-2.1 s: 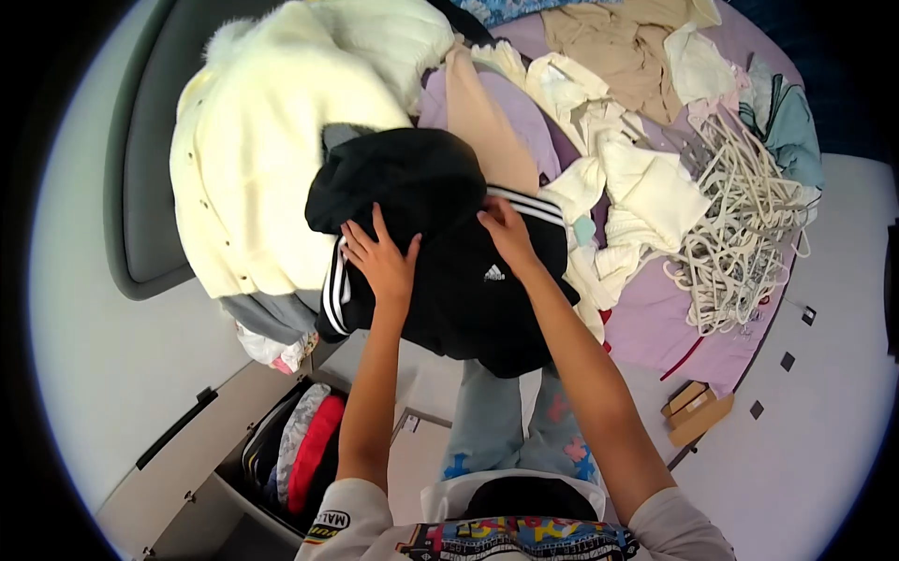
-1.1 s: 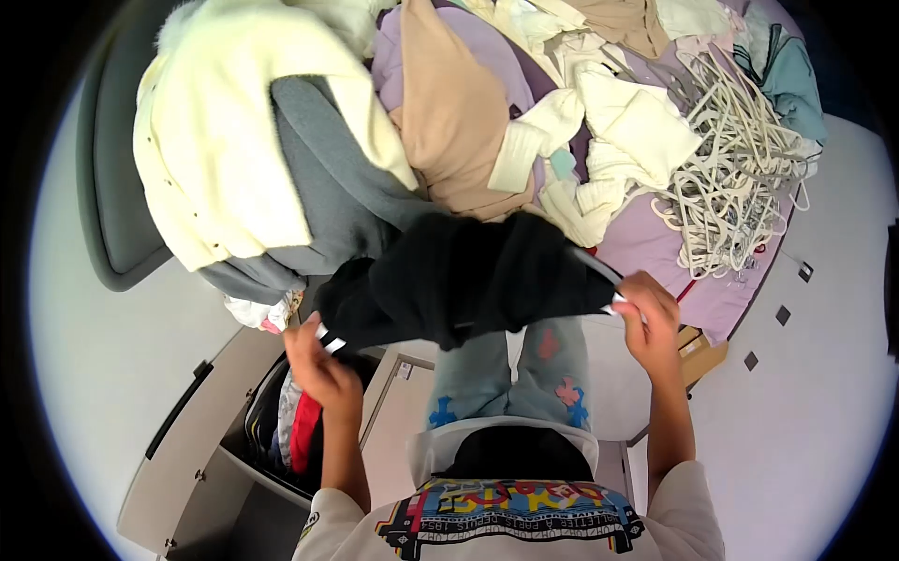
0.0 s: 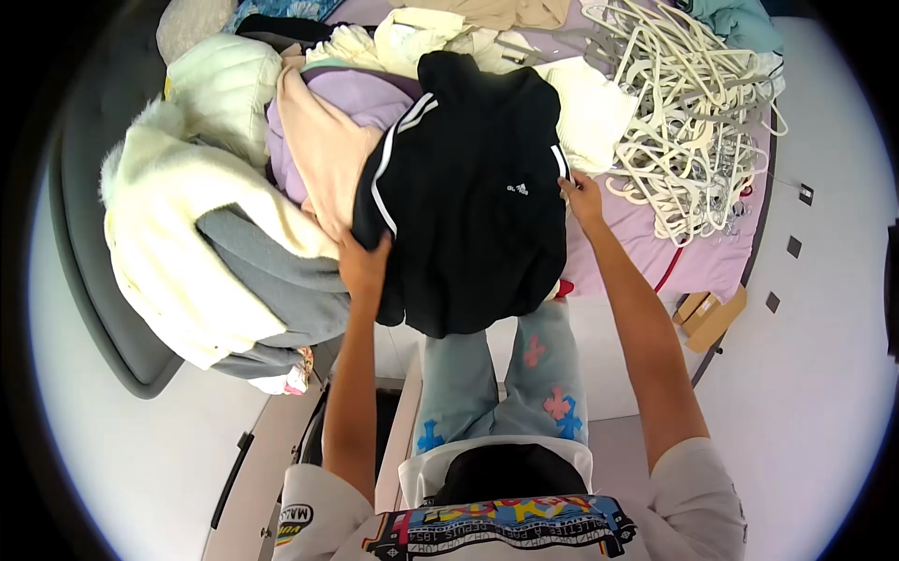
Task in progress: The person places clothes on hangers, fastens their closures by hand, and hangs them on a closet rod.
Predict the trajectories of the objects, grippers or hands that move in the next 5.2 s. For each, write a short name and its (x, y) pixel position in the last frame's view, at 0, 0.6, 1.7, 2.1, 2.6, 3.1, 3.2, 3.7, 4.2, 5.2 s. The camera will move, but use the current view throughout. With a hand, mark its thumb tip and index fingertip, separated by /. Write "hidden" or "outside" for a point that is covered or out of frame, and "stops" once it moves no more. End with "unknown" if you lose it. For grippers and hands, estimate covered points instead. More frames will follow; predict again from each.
black hoodie with white stripes: (466, 196) (389, 172) (359, 196) (403, 185) (478, 173) (454, 176) (451, 176) (438, 180) (437, 193) (433, 221)
white plastic hanger: hidden hidden hidden hidden hidden hidden (677, 156) (709, 214) (596, 313) (579, 331)
left hand: (380, 234)/(350, 225) (245, 217)/(227, 191) (313, 176)/(340, 161) (342, 119)/(357, 108) (481, 131)/(478, 125) (381, 74)/(357, 57) (381, 77)/(357, 66) (338, 90)/(328, 103) (451, 110)/(449, 89) (359, 157)/(328, 143)
right hand: (561, 181)/(566, 170) (520, 92)/(504, 85) (423, 223)/(437, 217) (561, 293)/(577, 290) (649, 318)/(651, 313) (670, 195)/(673, 167) (670, 192)/(669, 181) (707, 254)/(711, 247) (648, 329)/(642, 328) (598, 385)/(592, 381)

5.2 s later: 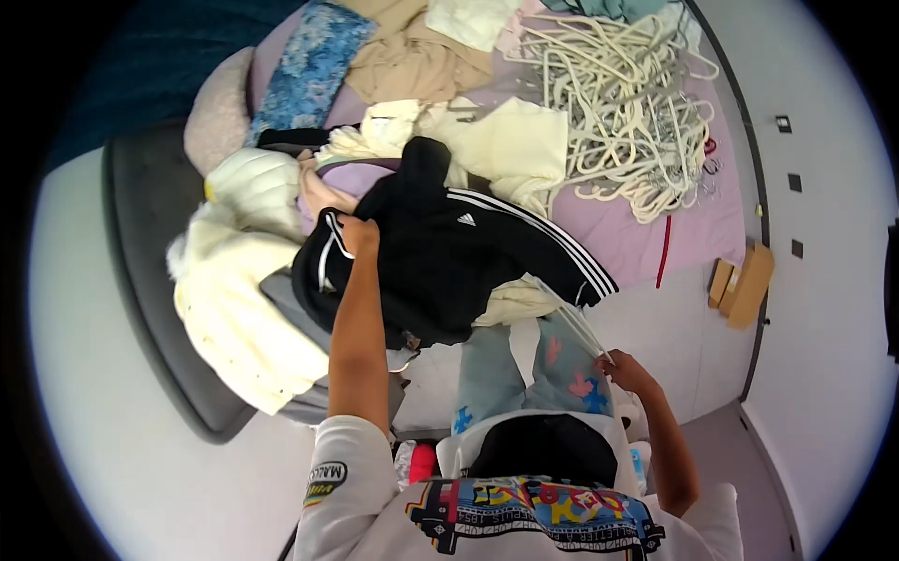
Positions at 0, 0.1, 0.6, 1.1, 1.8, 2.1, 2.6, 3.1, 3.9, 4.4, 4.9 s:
black hoodie with white stripes: (433, 259) (428, 268) (362, 449) outside outside outside outside outside outside outside (374, 535)
white plastic hanger: (572, 320) (577, 325) (559, 357) (388, 528) (325, 537) (346, 546) outside outside outside outside (347, 546)
left hand: (368, 224)/(344, 218) (352, 238)/(334, 233) (246, 458)/(224, 437) outside/(243, 553) outside outside outside outside outside outside (354, 545)/(352, 527)
right hand: (601, 363)/(597, 363) (608, 357)/(600, 357) (747, 388)/(710, 338) outside outside outside outside outside outside outside outside/(318, 539)

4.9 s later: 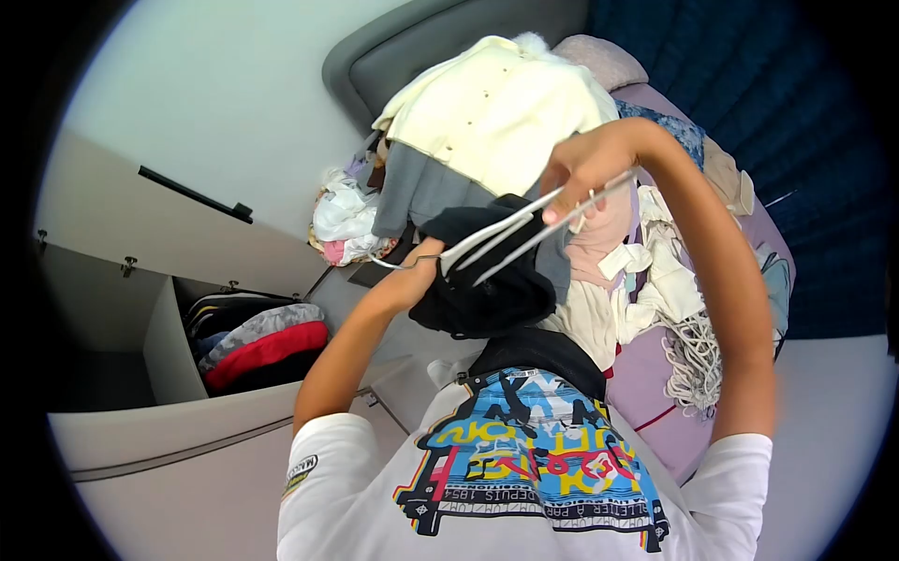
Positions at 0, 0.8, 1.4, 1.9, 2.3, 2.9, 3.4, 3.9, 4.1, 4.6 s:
black hoodie with white stripes: (485, 278) (486, 256) (538, 230) (579, 227) (554, 216) (475, 285) (459, 244) (503, 213) (495, 167) (417, 157)
white plastic hanger: (499, 238) (479, 231) (495, 225) (555, 261) (574, 261) (474, 265) (428, 202) (433, 192) (426, 156) (384, 156)
left hand: (439, 253)/(459, 246) (391, 246)/(417, 234) (469, 286)/(455, 212) (567, 262)/(575, 264) (556, 266)/(559, 261) (512, 265)/(527, 261) (464, 184)/(467, 177) (406, 140)/(420, 152) (434, 117)/(446, 143) (434, 112)/(446, 142)
right hand: (551, 211)/(567, 196) (575, 210)/(565, 201) (590, 179)/(569, 177) (618, 180)/(598, 182) (583, 193)/(599, 214) (558, 257)/(565, 245) (513, 239)/(529, 256) (557, 222)/(565, 231) (553, 195)/(562, 183) (472, 163)/(471, 142)

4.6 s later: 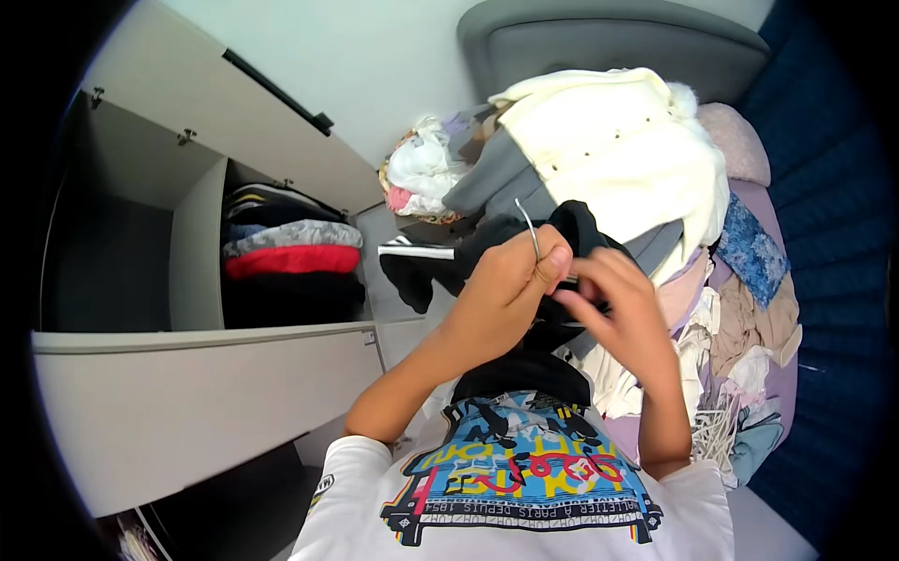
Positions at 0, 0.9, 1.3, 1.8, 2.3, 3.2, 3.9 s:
black hoodie with white stripes: (520, 266) (316, 215) (278, 178) (276, 121) (250, 122) (263, 155) (249, 116)
white plastic hanger: (485, 262) (361, 165) (324, 128) (295, 77) (233, 111) (201, 148) (197, 130)
left hand: (564, 247)/(557, 278) (239, 236)/(265, 238) (175, 222)/(204, 223) (215, 161)/(225, 162) (191, 150)/(199, 161) (160, 211)/(177, 217) (185, 198)/(198, 210)
right hand: (570, 292)/(582, 272) (370, 161)/(412, 157) (349, 132)/(393, 126) (282, 70)/(316, 59) (300, 61)/(318, 52) (304, 60)/(299, 51) (304, 22)/(299, 37)

